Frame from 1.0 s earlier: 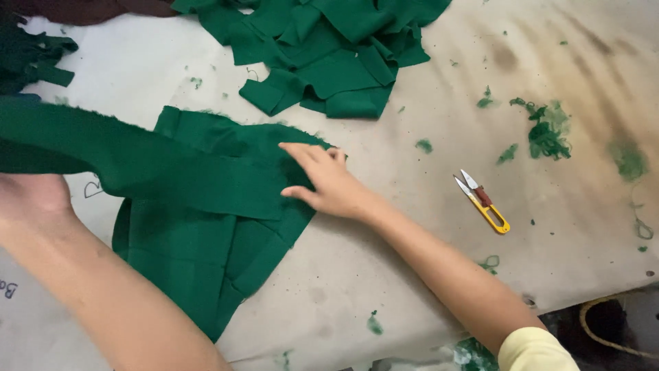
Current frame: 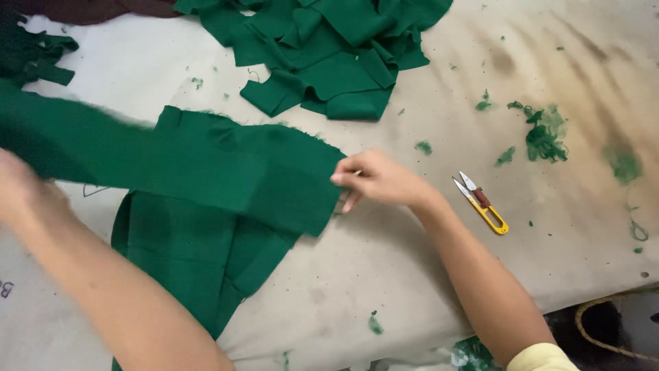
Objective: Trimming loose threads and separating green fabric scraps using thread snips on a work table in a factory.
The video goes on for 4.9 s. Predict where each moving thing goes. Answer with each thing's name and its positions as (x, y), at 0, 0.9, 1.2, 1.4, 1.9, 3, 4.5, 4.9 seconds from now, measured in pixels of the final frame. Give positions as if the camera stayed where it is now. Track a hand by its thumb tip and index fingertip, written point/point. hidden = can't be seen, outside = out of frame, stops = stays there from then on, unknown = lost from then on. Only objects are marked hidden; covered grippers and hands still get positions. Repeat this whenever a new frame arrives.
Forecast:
long green fabric strip: (175, 165) (200, 171) (196, 169) (193, 167) (254, 231) (237, 219) (245, 200) (244, 198)
loose green thread strands: hidden hidden hidden hidden hidden hidden (336, 198) (367, 147)
right hand: (338, 178)/(337, 194) (314, 172)/(305, 148) (315, 179)/(302, 178) (303, 190)/(295, 186) (327, 253)/(330, 248) (294, 223)/(304, 217) (350, 191)/(352, 200) (391, 131)/(385, 135)

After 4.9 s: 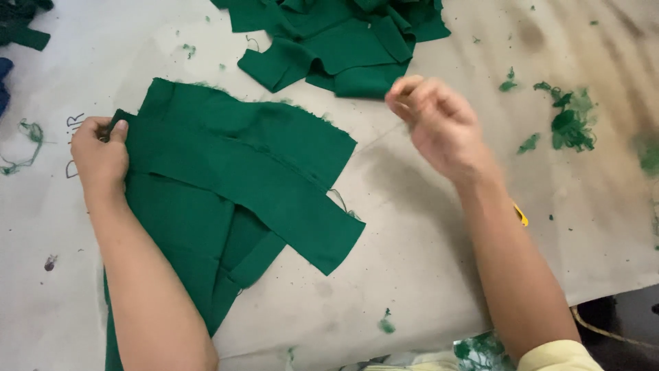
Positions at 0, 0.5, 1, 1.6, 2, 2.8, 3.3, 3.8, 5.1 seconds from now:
long green fabric strip: (243, 180) (244, 175) (244, 173) (245, 170) stops
loose green thread strands: (385, 132) hidden hidden (396, 137) (491, 115) (495, 98) (498, 83) (517, 115) (498, 115)
left hand: (120, 125)/(121, 126) (120, 123)/(121, 125) (122, 123)/(122, 126) (122, 122)/(121, 123) (123, 120)/(124, 122) (124, 121)/(125, 125) (122, 119)/(123, 123) (124, 117)/(124, 120) (118, 108)/(111, 104)
right hand: (414, 115)/(406, 118) (633, 65)/(626, 79) (340, 158)/(330, 145) (426, 121)/(419, 115) (625, 81)/(623, 83) (330, 170)/(326, 171) (541, 61)/(537, 63) (572, 63)/(565, 71) (231, 125)/(231, 130)

